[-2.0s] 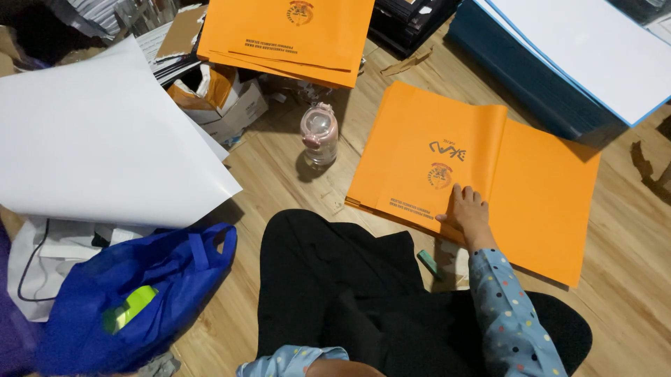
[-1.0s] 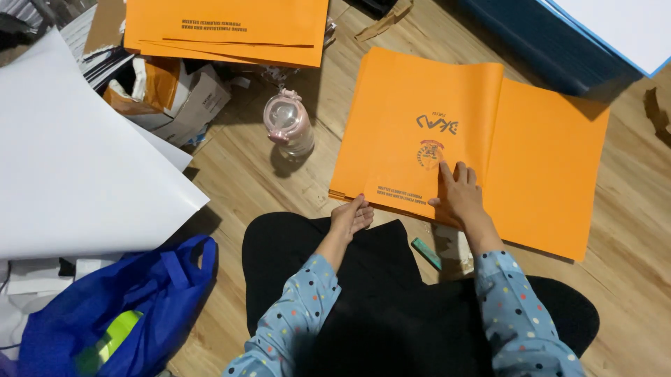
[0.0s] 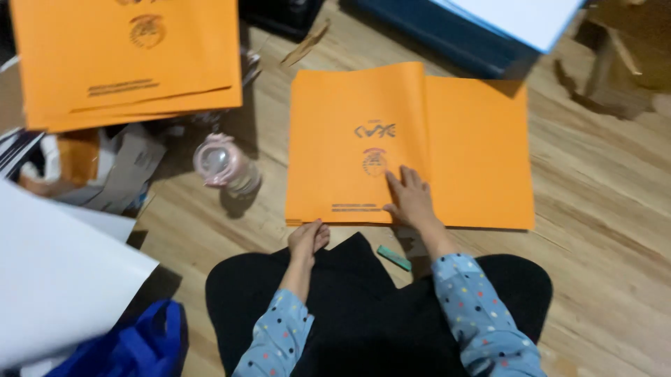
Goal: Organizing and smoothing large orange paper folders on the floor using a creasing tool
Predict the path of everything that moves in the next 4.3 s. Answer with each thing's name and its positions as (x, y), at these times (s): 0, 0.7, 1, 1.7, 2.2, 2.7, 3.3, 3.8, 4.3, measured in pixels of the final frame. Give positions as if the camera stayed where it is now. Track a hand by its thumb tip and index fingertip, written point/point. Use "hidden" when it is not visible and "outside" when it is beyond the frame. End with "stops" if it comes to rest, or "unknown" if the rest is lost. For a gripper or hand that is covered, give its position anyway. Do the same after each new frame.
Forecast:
left hand: (319, 220)/(318, 224) (357, 265)/(343, 269) (354, 271)/(346, 272) (363, 286)/(331, 277) (368, 288)/(332, 277) (369, 283)/(338, 273) (366, 281)/(343, 272) (316, 230)/(316, 233) (325, 235)/(324, 237)
right hand: (384, 208)/(388, 174) (359, 284)/(371, 284) (362, 285)/(373, 282) (363, 294)/(373, 285) (361, 312)/(369, 302) (358, 306)/(364, 294) (368, 298)/(379, 290) (442, 212)/(451, 191) (400, 191)/(411, 167)

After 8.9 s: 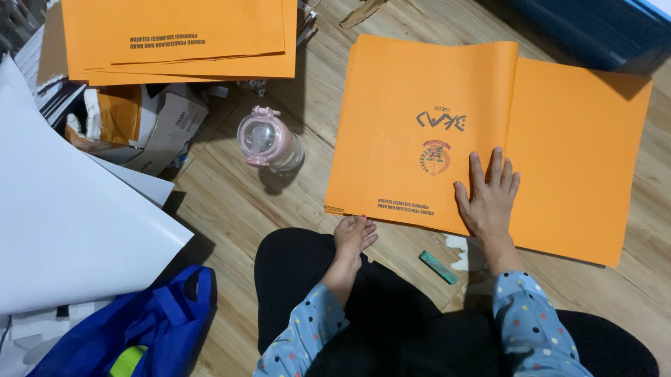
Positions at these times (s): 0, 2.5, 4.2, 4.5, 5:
orange printed paper folder: (196, 25) outside (431, 125) stops
left hand: (362, 216)/(362, 218) (391, 251)/(390, 250) outside (372, 221)/(369, 207) (350, 199)/(349, 198)
right hand: (455, 183)/(472, 155) (300, 30)/(309, 14) (482, 210)/(496, 206) (493, 212)/(507, 204) (456, 164)/(476, 139)

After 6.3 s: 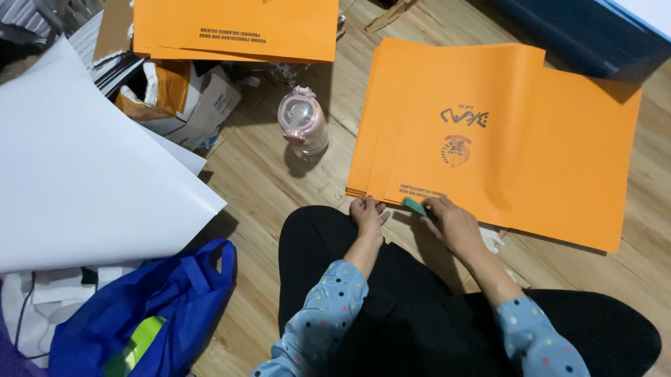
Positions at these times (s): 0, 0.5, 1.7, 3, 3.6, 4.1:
green creasing tool: (418, 208) (381, 181) (383, 177) (387, 201) stops
left hand: (368, 197)/(366, 197) (371, 196)/(367, 195) (367, 180)/(365, 179) (373, 198)/(372, 195) (375, 200)/(374, 195) (378, 201)/(374, 198)
right hand: (425, 221)/(426, 205) (400, 182)/(391, 177) (392, 188)/(392, 177) (417, 243)/(417, 241) stops

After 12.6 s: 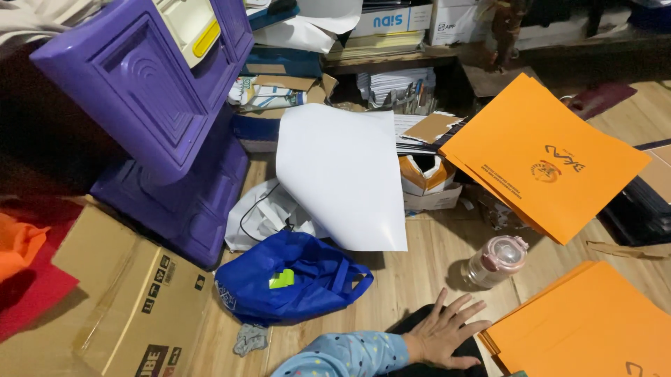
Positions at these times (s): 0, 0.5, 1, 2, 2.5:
left hand: (474, 363)/(487, 322) (469, 353)/(495, 321) (420, 272)/(428, 248) (307, 90)/(306, 89) (303, 89)/(303, 93)

